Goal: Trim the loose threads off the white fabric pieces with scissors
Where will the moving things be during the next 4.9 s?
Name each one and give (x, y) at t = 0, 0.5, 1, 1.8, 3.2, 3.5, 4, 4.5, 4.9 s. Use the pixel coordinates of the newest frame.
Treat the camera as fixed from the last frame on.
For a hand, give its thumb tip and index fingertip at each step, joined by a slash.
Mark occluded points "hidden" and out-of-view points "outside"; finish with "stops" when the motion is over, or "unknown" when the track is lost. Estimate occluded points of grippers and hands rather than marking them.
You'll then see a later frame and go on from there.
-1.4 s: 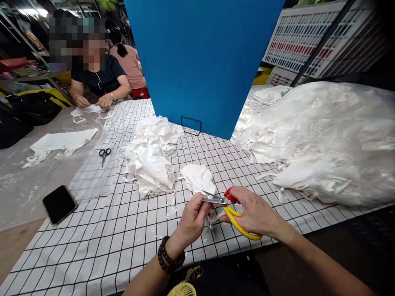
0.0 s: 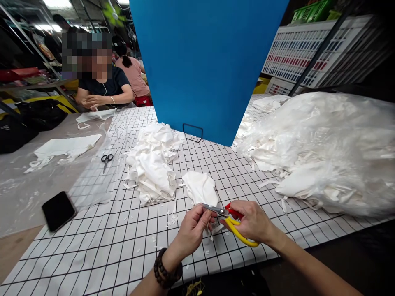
yellow and red handled scissors: (230, 219) (238, 212) (237, 227) (234, 228) (228, 230) (228, 231) (225, 216) (235, 198) (204, 182)
white fabric piece with straps: (201, 189) (201, 189) (201, 190) (202, 192) (201, 191) (201, 191) (200, 192) (200, 194) (199, 200)
left hand: (211, 212)/(216, 216) (210, 213)/(214, 220) (206, 214)/(209, 224) (207, 218)/(210, 227) (206, 218)/(211, 227) (206, 219)/(210, 228) (208, 224)/(210, 236) (203, 222)/(207, 233) (187, 224)/(188, 238)
right hand: (223, 222)/(236, 222) (232, 223)/(241, 215) (232, 243)/(243, 229) (225, 242)/(237, 231) (222, 236)/(230, 228) (220, 238)/(230, 229) (211, 228)/(215, 219) (229, 199)/(231, 198) (205, 185)/(204, 181)

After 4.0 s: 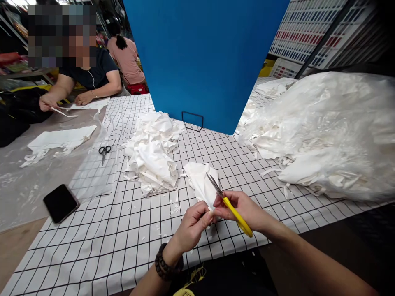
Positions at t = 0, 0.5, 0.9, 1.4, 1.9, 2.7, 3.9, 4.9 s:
yellow and red handled scissors: (229, 205) (238, 186) (206, 171) (242, 164) (231, 197) (212, 196) (228, 210) (227, 211)
white fabric piece with straps: (202, 182) (203, 183) (202, 190) (201, 182) (195, 184) (188, 182) stops
left hand: (212, 213)/(214, 224) (207, 211)/(211, 221) (191, 213)/(192, 226) (188, 185)/(189, 185) (212, 199)/(216, 199) (196, 195)/(203, 198) (207, 204)/(213, 212) (206, 207)/(212, 214)
right hand: (216, 216)/(218, 208) (232, 188)/(234, 187) (207, 174)/(206, 170) (230, 172)/(235, 170) (220, 200)/(221, 191) (202, 194)/(207, 190) (223, 217)/(233, 209) (221, 218)/(234, 210)

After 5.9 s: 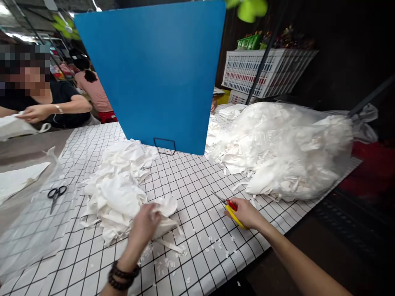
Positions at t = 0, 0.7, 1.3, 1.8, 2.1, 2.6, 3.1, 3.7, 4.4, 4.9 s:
yellow and red handled scissors: (230, 208) (211, 178) (224, 172) (195, 165) (208, 165) (168, 179) (197, 211) (202, 233) (204, 234) (204, 237)
white fabric piece with straps: (162, 217) (121, 211) stops
white fabric piece with straps: hidden (231, 160) (209, 237) (194, 218) (204, 217) (216, 213) (194, 227) (188, 215) stops
left hand: (156, 212)/(154, 204) (182, 197)/(177, 179) (180, 199)/(183, 200) (162, 213)/(174, 218) (180, 221)/(190, 227) (188, 214)/(197, 213) (175, 226)/(184, 227) (181, 233)/(187, 236) (180, 236)/(187, 240) (179, 239)/(187, 245)
right hand: (226, 211)/(231, 211) (211, 178)/(212, 178) (213, 195)/(218, 186) (190, 185)/(193, 175) (207, 181)/(207, 174) (166, 189)/(166, 183) (188, 224)/(195, 213) (199, 244)/(206, 229) (198, 244)/(210, 236) (196, 247)/(210, 237)

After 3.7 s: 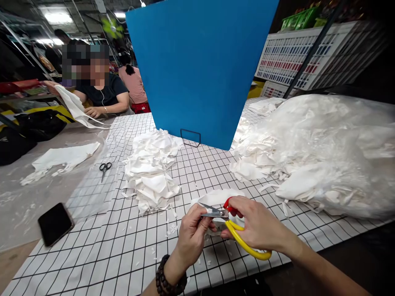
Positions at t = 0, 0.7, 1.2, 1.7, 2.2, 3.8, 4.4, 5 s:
yellow and red handled scissors: (230, 221) (232, 224) (231, 226) (259, 206) (236, 225) (230, 227) (236, 237) (237, 240)
white fabric piece with straps: (217, 202) (218, 202) (218, 202) (212, 214) (203, 214) (192, 214) stops
left hand: (210, 216)/(216, 221) (209, 219)/(216, 224) (209, 221)/(216, 228) (174, 213)/(177, 221) (222, 242)/(221, 239) (211, 226)/(219, 230) (214, 229)/(220, 236) (214, 230)/(220, 242)
right hand: (226, 231)/(235, 219) (225, 231)/(238, 226) (224, 233)/(238, 227) (246, 210)/(250, 206) (224, 223)/(231, 221) (219, 227)/(224, 223) (230, 244)/(239, 235) (231, 244)/(241, 241)

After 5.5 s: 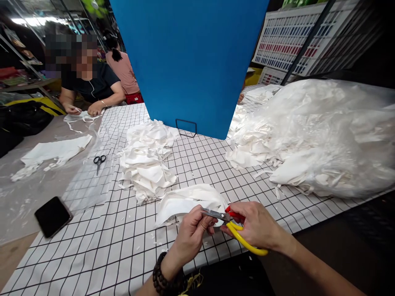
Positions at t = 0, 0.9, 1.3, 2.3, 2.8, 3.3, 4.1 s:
yellow and red handled scissors: (232, 223) (235, 151) (221, 206) (258, 193) (209, 179) (214, 187) (226, 205)
white fabric piece with straps: (189, 201) (153, 174) stops
white fabric piece with straps: hidden (243, 148) (243, 184) (226, 206) (201, 182) (196, 186) (198, 188)
left hand: (210, 216)/(216, 224) (148, 164)/(143, 163) (217, 178)/(220, 185) (229, 170)/(229, 175) (193, 192)/(195, 201) (201, 187)/(205, 194) (208, 197)/(211, 205)
right hand: (225, 227)/(236, 224) (234, 151)/(237, 150) (218, 209)/(220, 206) (250, 191)/(250, 187) (203, 179)/(203, 175) unknown

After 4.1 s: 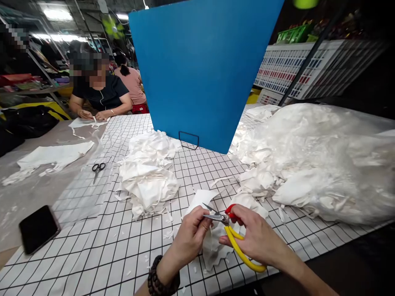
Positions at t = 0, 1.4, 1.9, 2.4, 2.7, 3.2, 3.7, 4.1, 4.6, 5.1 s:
yellow and red handled scissors: (230, 226) (243, 214) (239, 180) (236, 201) (227, 229) (206, 207) (223, 216) (220, 223) stops
white fabric piece with straps: (201, 206) (203, 206) (192, 202) (200, 204) (193, 196) (185, 197) (185, 194) (186, 197) stops
left hand: (212, 216)/(214, 226) (206, 216)/(209, 224) (169, 175)/(166, 186) (209, 168)/(209, 178) (212, 212)/(219, 226) (200, 217)/(205, 220) (196, 213)/(200, 218) (202, 217)/(206, 224) (203, 219)/(206, 227) (204, 220)/(206, 228)
right hand: (223, 237)/(232, 224) (230, 216)/(236, 216) (228, 187)/(231, 182) (223, 202)/(228, 199) (214, 228)/(219, 223) (201, 211)/(202, 204) (212, 225)/(219, 215) (216, 232)/(226, 221) (215, 232)/(227, 225) (214, 231)/(228, 226)

